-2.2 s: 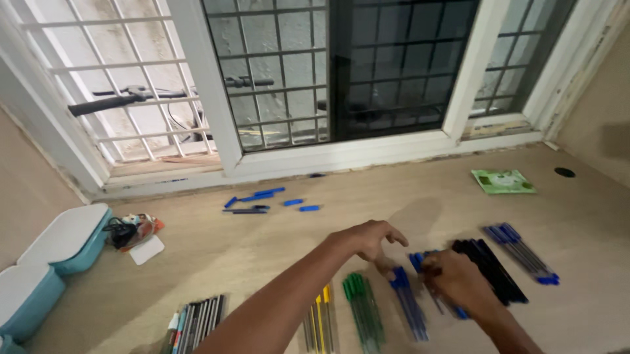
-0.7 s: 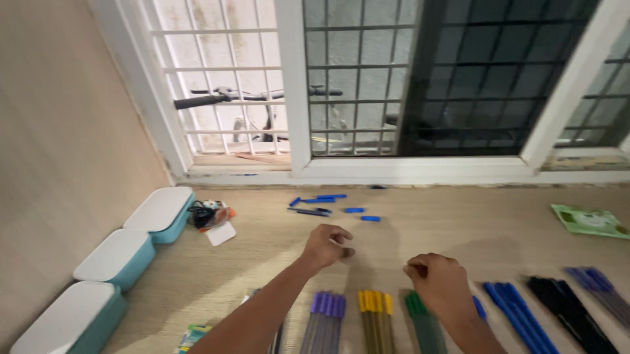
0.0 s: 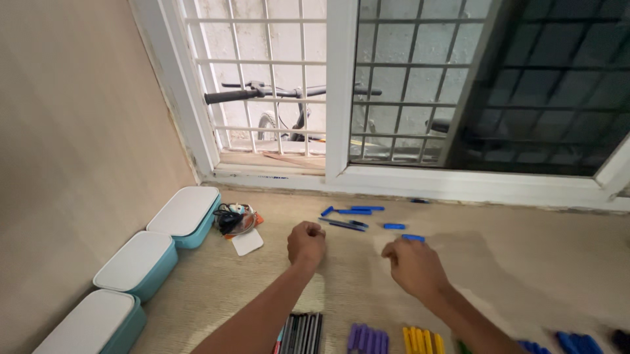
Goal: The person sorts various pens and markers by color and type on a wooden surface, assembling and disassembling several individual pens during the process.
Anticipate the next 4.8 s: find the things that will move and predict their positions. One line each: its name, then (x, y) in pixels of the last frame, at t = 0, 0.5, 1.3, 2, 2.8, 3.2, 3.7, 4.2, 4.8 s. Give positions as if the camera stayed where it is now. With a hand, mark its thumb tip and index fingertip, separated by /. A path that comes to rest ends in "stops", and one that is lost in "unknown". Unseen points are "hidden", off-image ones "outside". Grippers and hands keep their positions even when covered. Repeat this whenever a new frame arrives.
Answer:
clear ballpoint pen: (344, 225) (344, 225) (339, 225) (343, 208) (321, 213) (313, 213) (315, 214) (331, 213) (357, 211)
small dark blue pen cap: (327, 210) (327, 210) (327, 210) (327, 210) (327, 210) (327, 210) (328, 215) (348, 206) (379, 194)
left hand: (321, 232)/(318, 230) (312, 221)/(313, 209) (316, 220)/(314, 208) (333, 199)/(335, 202) (323, 210)/(327, 217) (316, 210)/(322, 218) (319, 212)/(320, 214) (329, 213)/(330, 217) (362, 212)/(362, 210)
right hand: (396, 257)/(387, 255) (369, 227)/(368, 215) (355, 226)/(358, 225) (356, 218)/(360, 219) (415, 227)/(413, 221) (399, 221)/(395, 215) (333, 211)/(324, 205) (338, 199)/(335, 195) (381, 196)/(375, 193)

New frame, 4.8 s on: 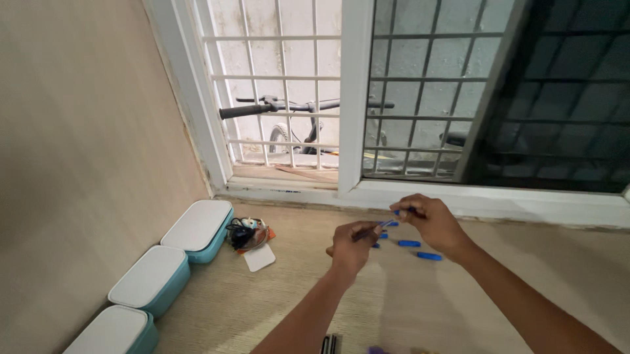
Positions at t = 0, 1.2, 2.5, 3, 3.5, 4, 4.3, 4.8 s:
clear ballpoint pen: (374, 229) (437, 224) outside outside outside hidden hidden hidden
small dark blue pen cap: (397, 211) (460, 212) outside outside outside hidden hidden hidden
left hand: (380, 231)/(380, 228) (439, 221)/(441, 225) outside outside outside (477, 310)/(469, 289) (403, 279)/(401, 269) (358, 251)/(341, 233)
right hand: (400, 214)/(394, 211) (455, 223)/(458, 199) outside outside outside outside/(563, 346) (504, 328)/(500, 318) (489, 257)/(484, 242)

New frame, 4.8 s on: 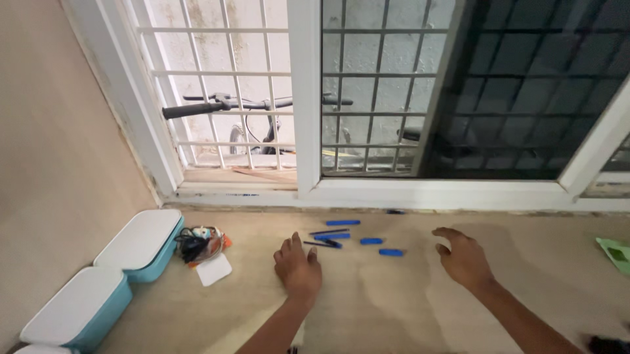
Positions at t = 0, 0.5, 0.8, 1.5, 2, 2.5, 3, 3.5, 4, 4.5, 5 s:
blue pen barrel: (343, 222) (343, 222) (343, 222) (343, 222) (338, 221) (306, 248) (317, 247) (329, 246) (338, 259) (341, 262) (313, 246)
thin pen refill: (321, 245) (321, 245) (321, 245) (321, 245) (321, 245) (320, 246) (344, 243) (372, 240) (364, 256) (351, 257) (310, 234)
dark pen grip tip: (395, 211) (395, 211) (392, 216) (357, 236) stops
left hand: (313, 252)/(295, 235) (305, 235)/(298, 227) (302, 237)/(300, 230) (297, 241)/(299, 233) (299, 228)/(296, 230) (277, 237)/(293, 247) (292, 234)/(297, 238) (333, 253)/(327, 249) (343, 264)/(335, 262) (345, 266)/(337, 263) (313, 261)/(307, 240)
right hand: (439, 247)/(434, 232) (402, 220)/(392, 211) (398, 217)/(392, 214) (357, 223)/(346, 214) (343, 226)/(341, 217) (329, 243)/(328, 241) (343, 243)/(344, 242) (391, 249)/(392, 237) (388, 258)/(386, 249) (360, 267)/(357, 242) (396, 262)/(394, 259)

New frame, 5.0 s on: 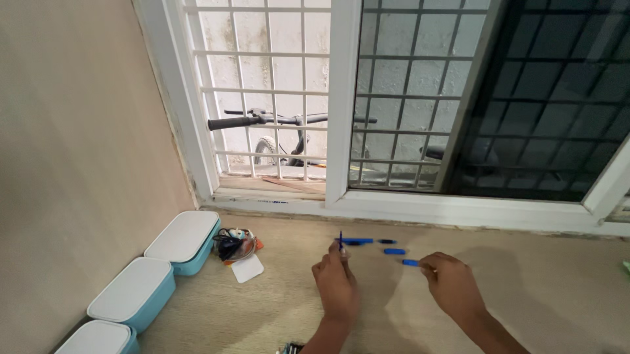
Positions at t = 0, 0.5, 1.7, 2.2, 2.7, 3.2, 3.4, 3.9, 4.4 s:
blue pen barrel: (342, 252) (341, 242) (356, 259) (378, 276) stops
thin pen refill: (341, 239) (347, 234) (356, 245) (386, 265) (390, 269) (391, 273) (389, 276) hidden hidden
dark pen grip tip: (387, 241) (387, 241) (406, 278) (424, 277) (412, 266) (404, 271) (401, 277) (386, 279) (388, 280)
left hand: (344, 263)/(339, 244) (341, 251)/(340, 240) (367, 262)/(362, 262) (380, 285)/(380, 280) stops
right hand: (424, 270)/(422, 267) (406, 238)/(402, 231) (396, 279)/(392, 278) (418, 281)/(411, 275) (408, 268)/(402, 258) (401, 275)/(400, 264) (398, 282)/(402, 271) (386, 275)/(391, 262) (393, 278)/(397, 266)

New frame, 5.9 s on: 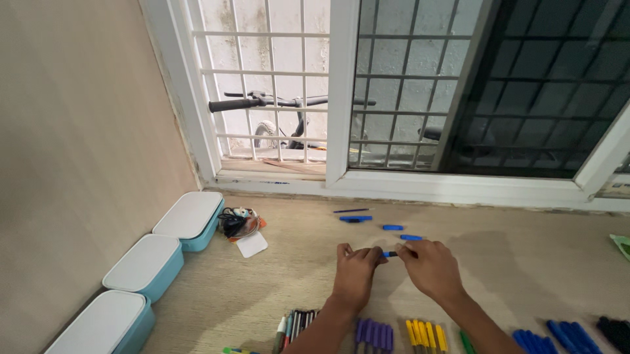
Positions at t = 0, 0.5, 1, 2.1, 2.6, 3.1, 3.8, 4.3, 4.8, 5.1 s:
blue pen barrel: (384, 255) (364, 237) (363, 237) (369, 241) (367, 244) (430, 277) (610, 337) outside outside outside
dark pen grip tip: (393, 254) (367, 224) (363, 226) (373, 233) hidden hidden hidden hidden hidden hidden
blue pen cap: (411, 238) (411, 238) (404, 240) (377, 226) (368, 228) (438, 243) (588, 291) (616, 336) (599, 337) (595, 336)
bunch of solid blue pens: (573, 338) (573, 338) (573, 338) (573, 338) (573, 338) (573, 338) (573, 338) (573, 338) outside outside
left hand: (381, 259)/(381, 260) (365, 245)/(363, 236) (366, 244)/(360, 235) (373, 248)/(367, 243) (373, 248)/(366, 243) (382, 241)/(374, 246) (553, 296)/(538, 285) (564, 347)/(568, 310) (575, 350)/(589, 318) (575, 350)/(586, 317)
right hand: (397, 248)/(403, 257) (427, 247)/(429, 245) (421, 248)/(401, 230) (374, 231)/(373, 218) (369, 234)/(363, 217) (438, 239)/(440, 229) (581, 281)/(577, 274) (611, 327)/(610, 324) (610, 344)/(599, 327) (603, 337)/(599, 334)

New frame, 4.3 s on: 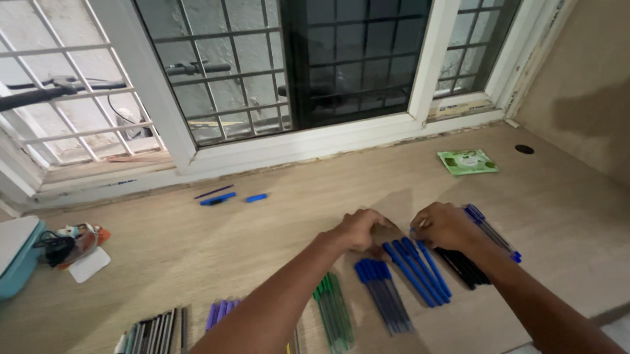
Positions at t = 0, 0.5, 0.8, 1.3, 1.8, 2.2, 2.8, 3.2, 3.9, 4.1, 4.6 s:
blue pen cap: (418, 241) (409, 246) (406, 246) (402, 244) hidden hidden hidden hidden hidden hidden hidden
blue pen barrel: (219, 199) (219, 199) (219, 199) (219, 199) (219, 199) (219, 199) (219, 199) (221, 199) (198, 189) (180, 192) (182, 198)
left hand: (385, 263)/(391, 230) (390, 264)/(402, 232) (391, 264)/(401, 232) (371, 242)/(369, 221) (265, 214)/(261, 207) (186, 214)/(188, 209) (179, 207)/(185, 197) (179, 205)/(184, 202) (164, 190)/(166, 194) (164, 191)/(168, 194) (164, 194)/(153, 186)
right hand: (415, 235)/(417, 232) (415, 249)/(411, 236) (410, 245)/(410, 243) (404, 257)/(409, 255) (327, 241)/(330, 242) (265, 223)/(266, 219) (240, 196)/(235, 189) (223, 195)/(217, 186) (195, 197)/(198, 196) (196, 210)/(195, 202) (218, 189)/(207, 178)

